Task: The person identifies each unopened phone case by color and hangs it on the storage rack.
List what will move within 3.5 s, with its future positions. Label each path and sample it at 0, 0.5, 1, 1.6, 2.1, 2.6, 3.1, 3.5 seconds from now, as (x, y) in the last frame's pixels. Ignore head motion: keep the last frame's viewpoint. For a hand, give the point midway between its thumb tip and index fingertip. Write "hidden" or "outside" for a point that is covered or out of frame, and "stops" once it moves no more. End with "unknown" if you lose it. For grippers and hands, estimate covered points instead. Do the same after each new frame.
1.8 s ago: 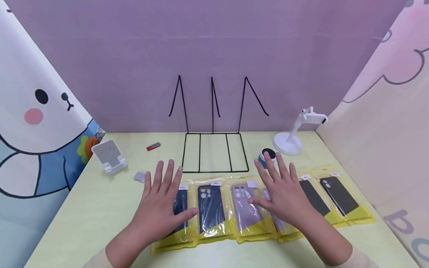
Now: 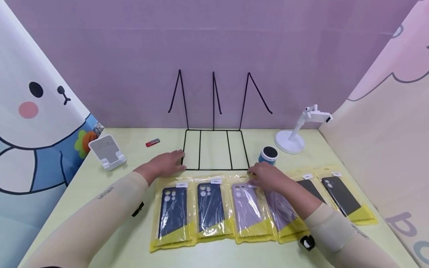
purple phone case in yellow pouch: (249, 208) (251, 210) (250, 210) (258, 171) (268, 162) (270, 143) (262, 134) (254, 122)
right hand: (248, 179) (254, 179) (257, 177) (270, 158) (281, 139) (282, 117) (274, 107) (269, 100)

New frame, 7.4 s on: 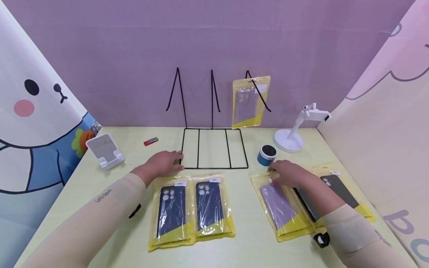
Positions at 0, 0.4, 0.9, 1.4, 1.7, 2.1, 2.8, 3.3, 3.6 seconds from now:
purple phone case in yellow pouch: (278, 205) (279, 205) (278, 201) (270, 188) (263, 174) (264, 157) (262, 133) (258, 131) (254, 127)
right hand: (269, 178) (272, 175) (273, 166) (275, 157) (276, 152) (277, 135) (277, 110) (271, 107) (269, 102)

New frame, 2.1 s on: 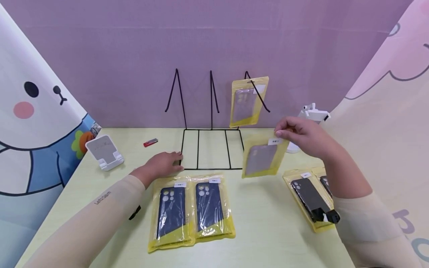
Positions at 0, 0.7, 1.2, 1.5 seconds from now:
purple phone case in yellow pouch: (263, 157) (261, 134) (257, 131) (253, 128)
right hand: (276, 135) (275, 110) (270, 107) (268, 103)

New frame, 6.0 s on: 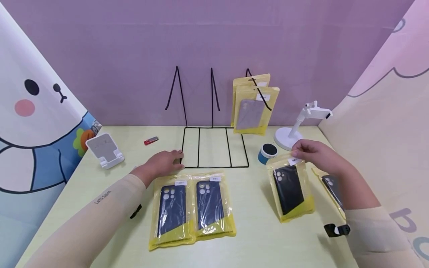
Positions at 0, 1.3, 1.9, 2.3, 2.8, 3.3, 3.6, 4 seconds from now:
black phone case in yellow pouch: (290, 188) (245, 157) (225, 147) (220, 138) (220, 134) (214, 129) (214, 125) (213, 116)
right hand: (294, 154) (259, 134) (237, 121) (230, 110) (227, 105) (225, 104) (224, 99) (224, 92)

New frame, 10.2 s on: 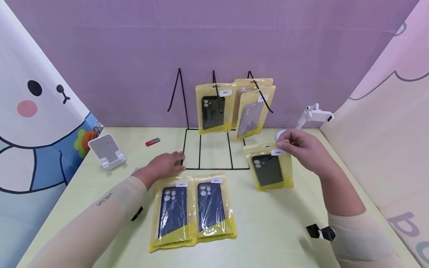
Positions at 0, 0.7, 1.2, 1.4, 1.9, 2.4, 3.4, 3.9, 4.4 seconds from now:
black phone case in yellow pouch: (269, 168) (238, 156) (226, 141) (224, 138) (224, 138) (218, 130) (216, 123) stops
right hand: (277, 144) (251, 130) (240, 115) (237, 111) (235, 109) (230, 106) (228, 97) (228, 95) (237, 118)

